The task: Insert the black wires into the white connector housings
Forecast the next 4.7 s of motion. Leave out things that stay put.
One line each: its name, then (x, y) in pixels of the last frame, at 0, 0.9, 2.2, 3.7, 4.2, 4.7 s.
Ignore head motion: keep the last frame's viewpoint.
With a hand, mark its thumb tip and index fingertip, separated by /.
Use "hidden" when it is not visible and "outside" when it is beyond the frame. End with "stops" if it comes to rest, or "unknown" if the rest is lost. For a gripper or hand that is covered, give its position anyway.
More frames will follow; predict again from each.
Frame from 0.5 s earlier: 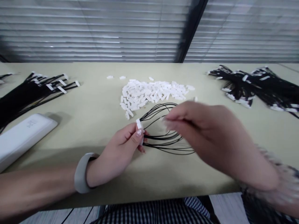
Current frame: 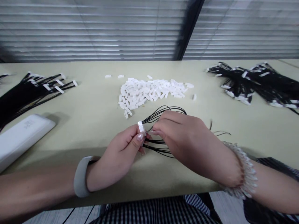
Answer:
black wire bundle with white connectors: (161, 131) (161, 138) (158, 122) (165, 124) (163, 124) (164, 127)
left hand: (144, 134)/(149, 140) (148, 137)/(145, 150) (135, 124)/(139, 131) (140, 127)/(145, 135) (140, 125)/(141, 130) (139, 124)/(142, 130)
right hand: (166, 132)/(163, 138) (157, 140)/(162, 147) (158, 140)/(160, 152) unknown

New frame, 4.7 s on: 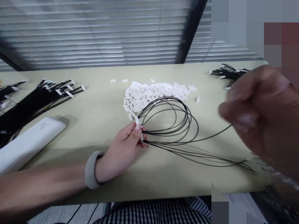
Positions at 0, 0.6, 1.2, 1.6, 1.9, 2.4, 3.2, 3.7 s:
black wire bundle with white connectors: (166, 128) (161, 133) (161, 134) (161, 136) (161, 129) (161, 127) (160, 132) (161, 133)
left hand: (143, 126)/(145, 131) (145, 129)/(150, 137) (145, 129)/(149, 140) (148, 132)/(149, 143) (145, 127)/(148, 136) (144, 128)/(147, 136) (146, 128)/(148, 138) (146, 132)/(149, 141)
right hand: (215, 104)/(199, 84) (169, 126)/(155, 127) (170, 128)/(154, 129) (164, 131)/(151, 137) (174, 135)/(178, 139) (179, 142)/(183, 149) (170, 128)/(168, 133) (168, 132)/(179, 140)

